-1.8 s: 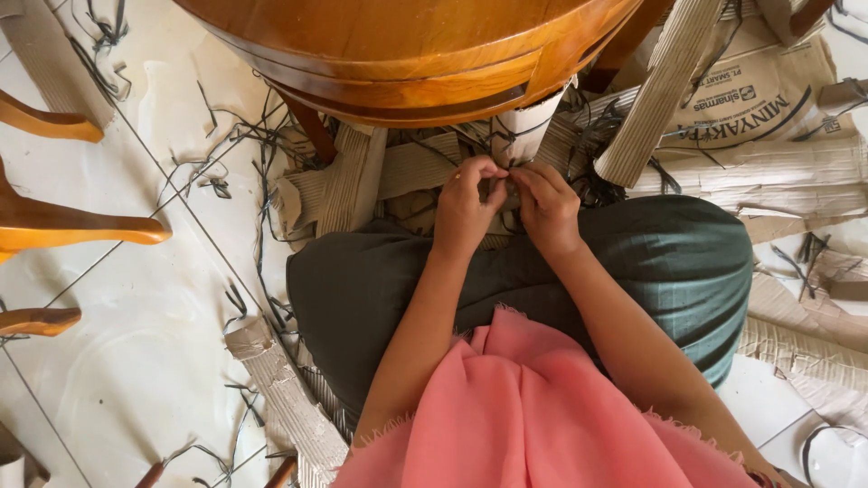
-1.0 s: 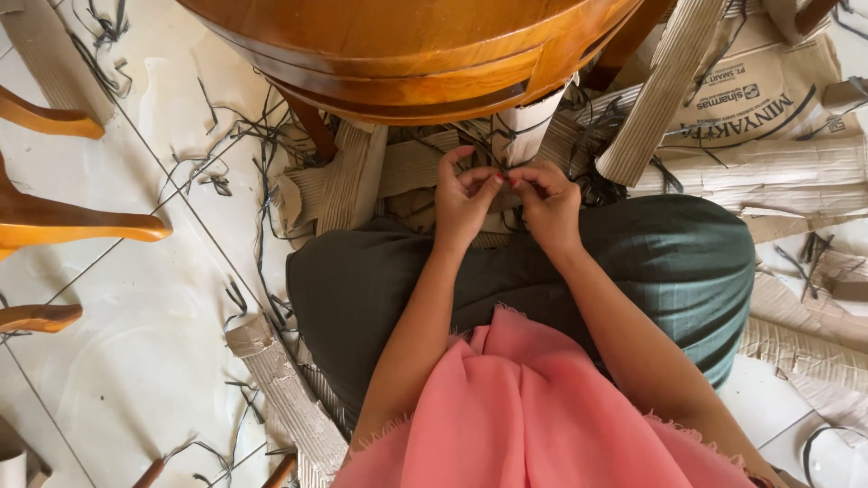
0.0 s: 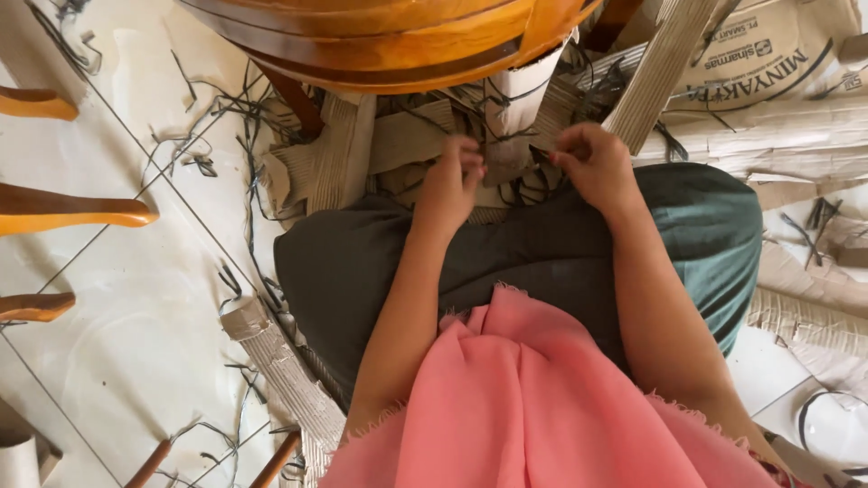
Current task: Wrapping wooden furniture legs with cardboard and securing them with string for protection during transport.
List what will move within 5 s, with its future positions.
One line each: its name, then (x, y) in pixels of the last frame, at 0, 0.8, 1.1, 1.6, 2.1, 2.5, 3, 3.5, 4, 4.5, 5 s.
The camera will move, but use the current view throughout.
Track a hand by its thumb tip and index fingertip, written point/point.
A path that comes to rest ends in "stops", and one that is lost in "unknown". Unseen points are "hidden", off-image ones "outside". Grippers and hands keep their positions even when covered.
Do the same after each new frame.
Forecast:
black string: hidden (484, 195) (518, 173) (538, 157) (614, 129) (615, 91) (480, 122) (485, 163) (509, 163) (523, 192) (519, 185)
left hand: (477, 169)/(472, 148) (475, 194)/(485, 177) (497, 179)/(509, 190) (479, 169)/(494, 185) (479, 187)/(478, 193) (465, 154)/(468, 137) (469, 132)/(466, 98) (480, 142)/(480, 130) (484, 199)/(483, 197) (513, 186)/(522, 186) (511, 183)/(525, 178)
right hand: (555, 155)/(560, 144) (491, 201)/(488, 203) (531, 158)/(527, 163) (576, 157)/(575, 155) (644, 124)/(643, 126) (654, 91)/(654, 124) (544, 96)/(572, 107) (533, 120)/(535, 124) (539, 147)/(537, 146) (541, 193)/(537, 199) (525, 186)/(519, 174)

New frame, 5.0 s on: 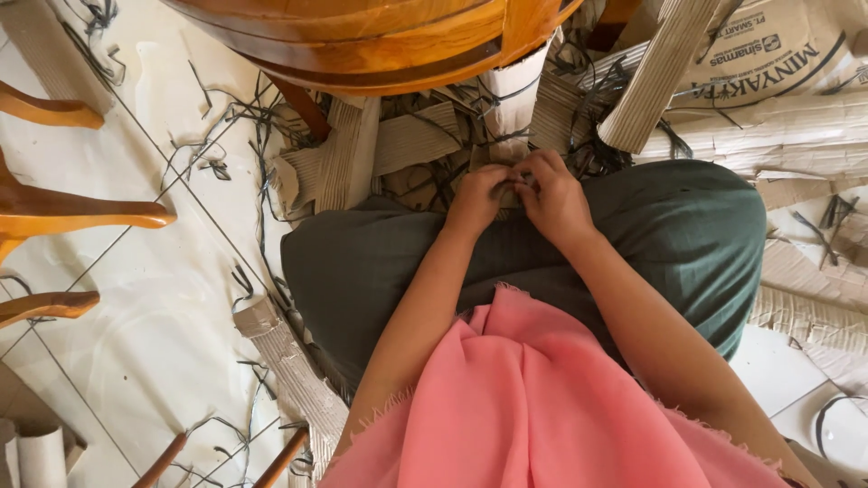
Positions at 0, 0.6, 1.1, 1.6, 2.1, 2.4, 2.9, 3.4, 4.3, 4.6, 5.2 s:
black string: (515, 180) (493, 168) (513, 190) (503, 181) (502, 181) (506, 172) (514, 167) (519, 167) (517, 170) (512, 177) (517, 166)
left hand: (508, 179)/(522, 174) (493, 169)/(487, 161) (512, 189)/(517, 196) (486, 174)/(496, 178) (481, 178)/(488, 177) (468, 166)/(472, 164) (491, 168)/(504, 182) (507, 165)/(507, 167) (505, 167)/(506, 166) (511, 173)/(510, 165) (505, 165)/(505, 165)
right hand: (521, 181)/(515, 170) (511, 177)/(502, 182) (519, 186)/(511, 182) (519, 178)/(514, 175) (514, 179)/(511, 176) (537, 161)/(533, 163) (537, 154)/(537, 154) (531, 168)/(523, 164) (542, 169)/(530, 170) (511, 176)/(511, 176) (520, 168)/(519, 168)

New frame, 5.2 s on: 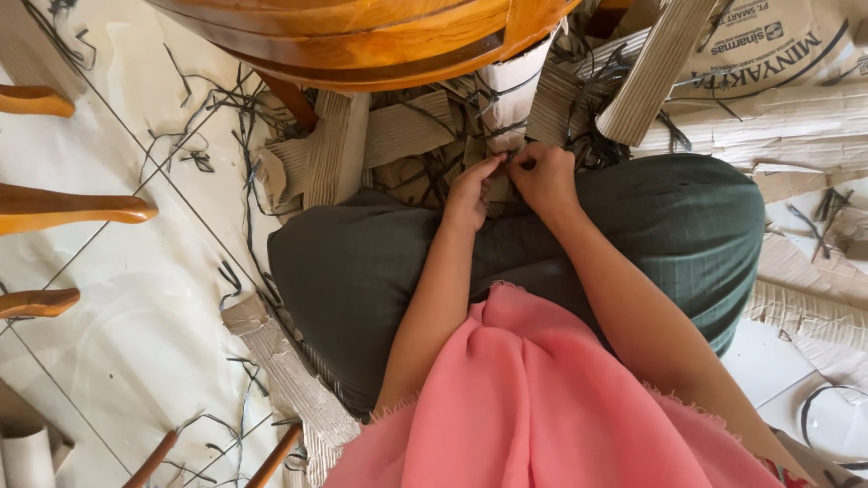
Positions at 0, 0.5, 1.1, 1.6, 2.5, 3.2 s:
black string: (511, 157) (514, 157) (509, 160) (507, 158) (523, 154) (495, 151)
left hand: (499, 156)/(499, 156) (503, 156)/(501, 157) (505, 160)/(498, 158) (502, 164)/(497, 156) (484, 155)/(481, 156) (483, 148)/(466, 117)
right hand: (515, 160)/(513, 160) (509, 162)/(514, 156) (513, 160)/(517, 160) (510, 165)/(513, 160) (554, 139)/(546, 143) (483, 161)/(502, 113)

